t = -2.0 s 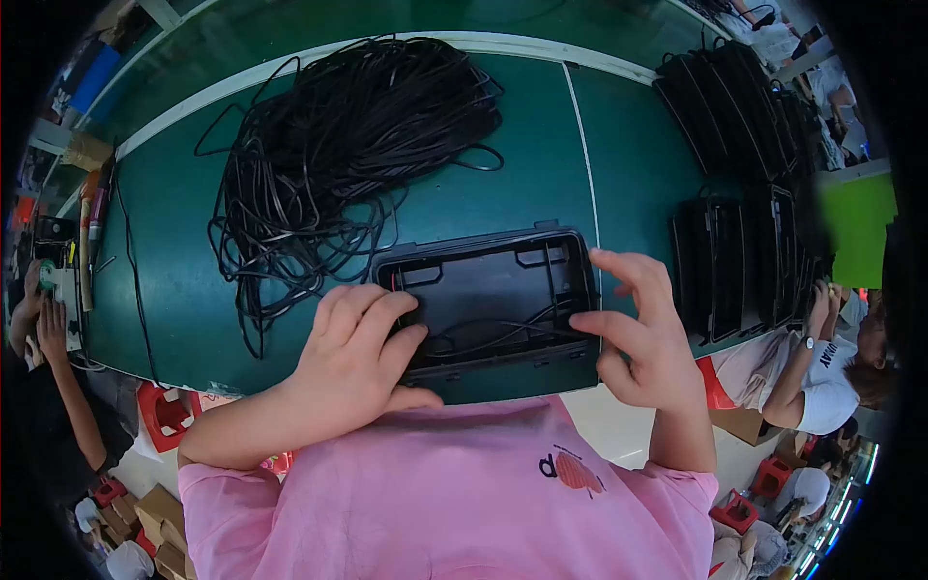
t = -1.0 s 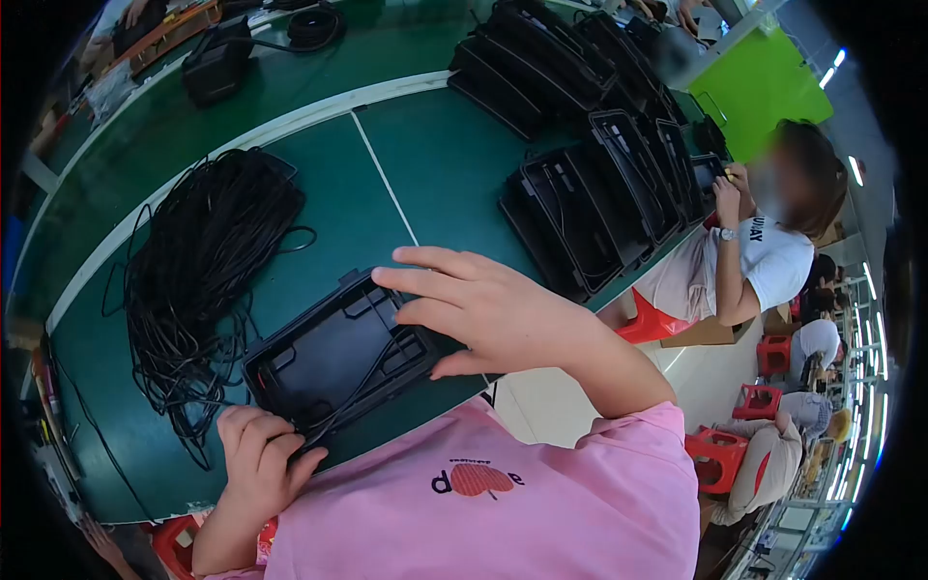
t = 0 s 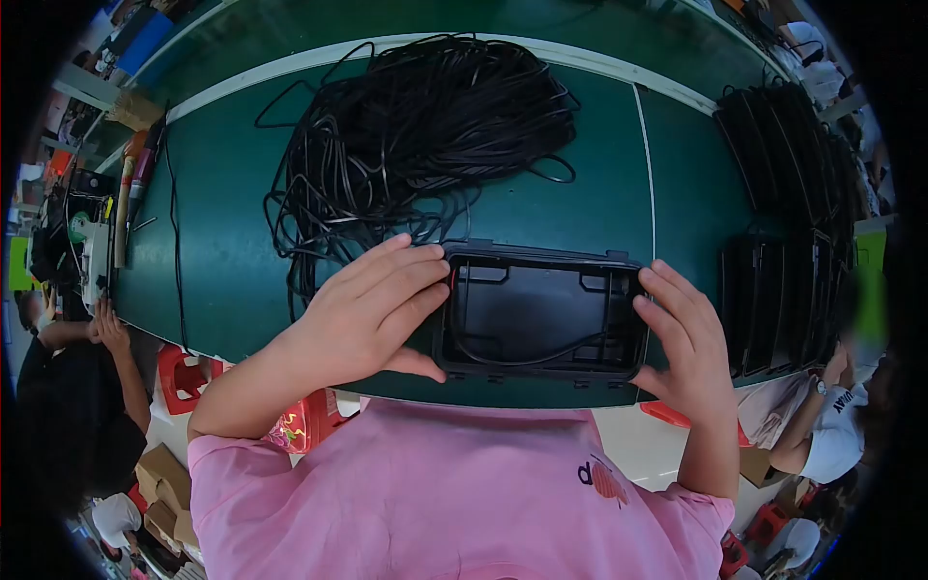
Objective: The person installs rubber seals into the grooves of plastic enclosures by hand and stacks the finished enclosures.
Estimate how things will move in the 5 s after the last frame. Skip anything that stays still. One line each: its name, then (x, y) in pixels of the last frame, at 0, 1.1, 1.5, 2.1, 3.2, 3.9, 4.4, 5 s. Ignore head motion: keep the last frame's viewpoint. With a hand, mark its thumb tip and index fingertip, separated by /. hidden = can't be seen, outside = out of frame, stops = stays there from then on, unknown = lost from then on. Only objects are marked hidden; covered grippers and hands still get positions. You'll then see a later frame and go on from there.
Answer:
left hand: (432, 378)/(443, 288) (436, 366)/(434, 282) (435, 365)/(436, 280) (436, 369)/(448, 310) (439, 365)/(441, 346) (438, 354)/(442, 330) (432, 349)/(443, 335) (430, 365)/(455, 346)
right hand: (634, 363)/(637, 300) (638, 356)/(643, 293) (637, 355)/(644, 298) (627, 366)/(641, 328) (614, 379)/(620, 363) (603, 380)/(617, 378) stops

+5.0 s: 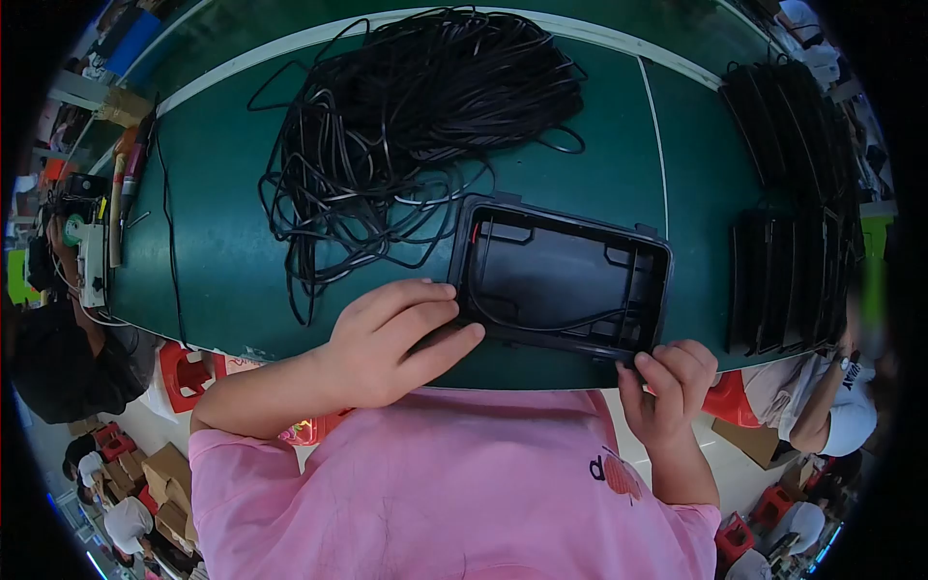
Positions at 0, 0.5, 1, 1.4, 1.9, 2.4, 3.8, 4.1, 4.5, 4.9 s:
black plastic enclosure with cable: (560, 281) (561, 282) (564, 282) (558, 284) (558, 299) (557, 285) (541, 337) (541, 340) (542, 329) (548, 337)
left hand: (441, 347)/(469, 326) (456, 345)/(481, 336) (482, 360)/(497, 338) (533, 187)/(521, 186) (605, 197)/(573, 243) (578, 150)/(594, 205) (585, 211)/(601, 217) (581, 273)/(603, 240) (535, 204)/(538, 196) (589, 227)/(601, 216)
right hand: (622, 362)/(635, 356) (622, 368)/(623, 354) (609, 374)/(621, 354) (656, 253)/(642, 271) (643, 235)/(639, 229) (636, 200)/(627, 197) (599, 282)/(599, 234) (630, 312)/(629, 254) (621, 261)/(614, 222) (601, 250)/(596, 213)

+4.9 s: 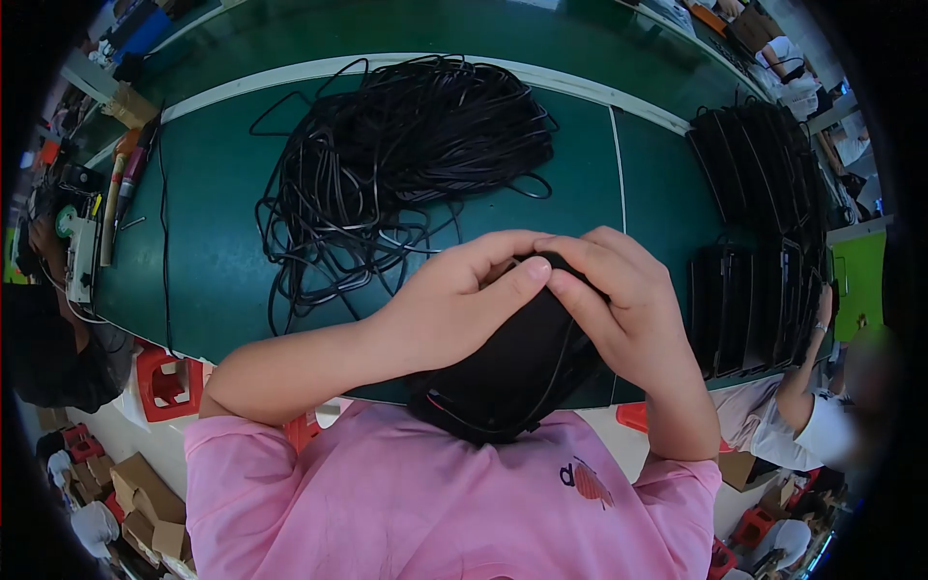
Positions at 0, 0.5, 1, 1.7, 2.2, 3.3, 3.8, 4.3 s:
black plastic enclosure with cable: (508, 355) (517, 297) (531, 289) (554, 285) (554, 290) (533, 302) stops
left hand: (543, 262)/(558, 254) (480, 196)/(505, 182) (478, 206)/(497, 168) (499, 256)/(510, 205) (511, 250)/(525, 207) (482, 278)/(473, 212) (487, 277)/(473, 209) (486, 267)/(475, 206)
right hand: (555, 282)/(552, 251) (627, 286)/(579, 271) (604, 250)/(574, 282) (616, 257)/(579, 250) (619, 257)/(584, 245) (635, 273)/(630, 219) (620, 288)/(595, 255) (633, 326)/(594, 301)

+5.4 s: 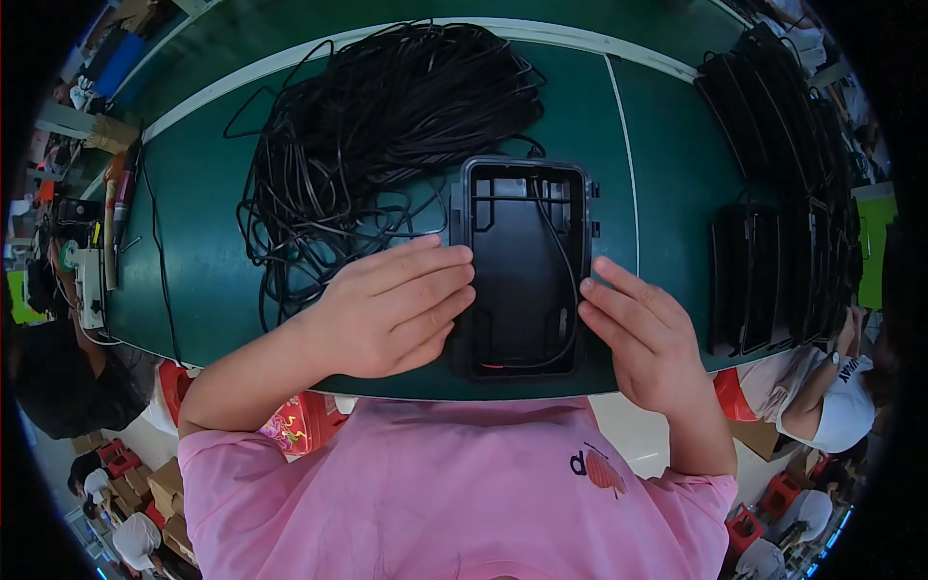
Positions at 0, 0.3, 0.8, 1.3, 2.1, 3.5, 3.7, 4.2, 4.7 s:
left hand: (441, 322)/(465, 291) (445, 344)/(460, 309) (456, 371)/(461, 339) (462, 381)/(462, 362) (455, 377)/(459, 364) (465, 367)/(465, 340) (464, 383)/(458, 375) (456, 371)/(461, 364) (458, 370)/(458, 360)
right hand: (615, 330)/(591, 309) (615, 339)/(593, 319) (572, 387)/(585, 331) (577, 379)/(588, 328) (583, 379)/(589, 329) (582, 374)/(590, 324) (578, 379)/(587, 325) (576, 376)/(587, 325) (580, 372)/(588, 336)

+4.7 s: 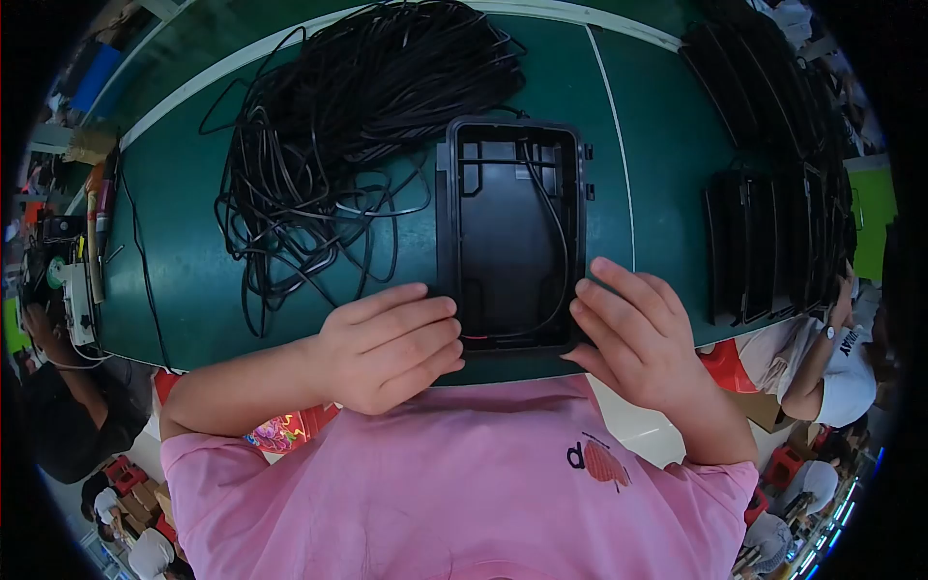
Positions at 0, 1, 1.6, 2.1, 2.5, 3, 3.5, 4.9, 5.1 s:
black plastic enclosure with cable: (513, 235) (511, 224) (570, 187) (596, 194) (615, 214) (630, 212) (568, 140) outside outside
black plastic enclosure with cable: (738, 246) (738, 246) (738, 246) (738, 246) (738, 246) (738, 246) (738, 246) (529, 250) (534, 249)
left hand: (451, 353)/(449, 342) (454, 352)/(453, 340) (541, 355)/(569, 338) (498, 122)/(490, 100) (487, 146)/(483, 129) (489, 145)/(486, 132) (445, 41)/(444, 32) (381, 7)/(371, 9) outside
right hand: (579, 348)/(585, 309) (578, 349)/(584, 341) (676, 258)/(669, 228) (670, 271)/(662, 236) (639, 333)/(624, 304) (614, 344)/(597, 314) (710, 288)/(744, 256) (569, 335)/(571, 300) (597, 240)/(611, 193)

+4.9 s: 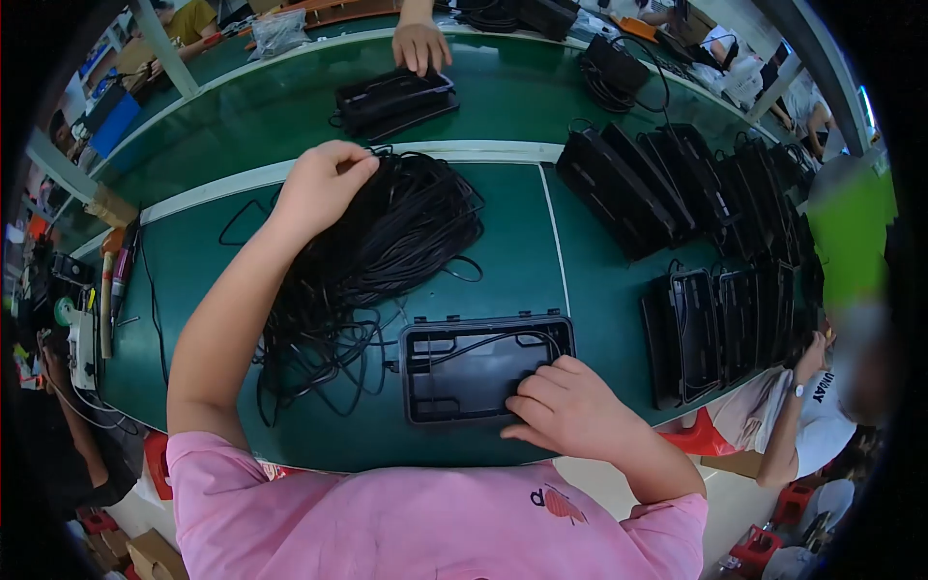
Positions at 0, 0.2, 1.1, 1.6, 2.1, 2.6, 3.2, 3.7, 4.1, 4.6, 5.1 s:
black rubber seal loop: (371, 155) (340, 149) (472, 256) (484, 218) (494, 314) (493, 356) (489, 323) stops
left hand: (373, 166)/(365, 164) (349, 97)/(357, 105) (416, 199)/(425, 205) (363, 184)/(384, 198) (369, 322)/(370, 310) (394, 357)/(396, 355) (405, 327)/(398, 320) (399, 343)/(402, 323) (405, 331)/(403, 324) (408, 326)/(409, 326) (402, 324)/(407, 328)
right hand: (519, 433)/(518, 407) (521, 368)/(525, 339) (547, 225)/(560, 158) (562, 247)/(550, 240) (613, 320)/(609, 310) (586, 358)/(581, 354) (572, 326)/(573, 313) (568, 328)/(576, 327) (568, 326)/(575, 325) (564, 315)/(560, 317) (563, 318)/(561, 321)

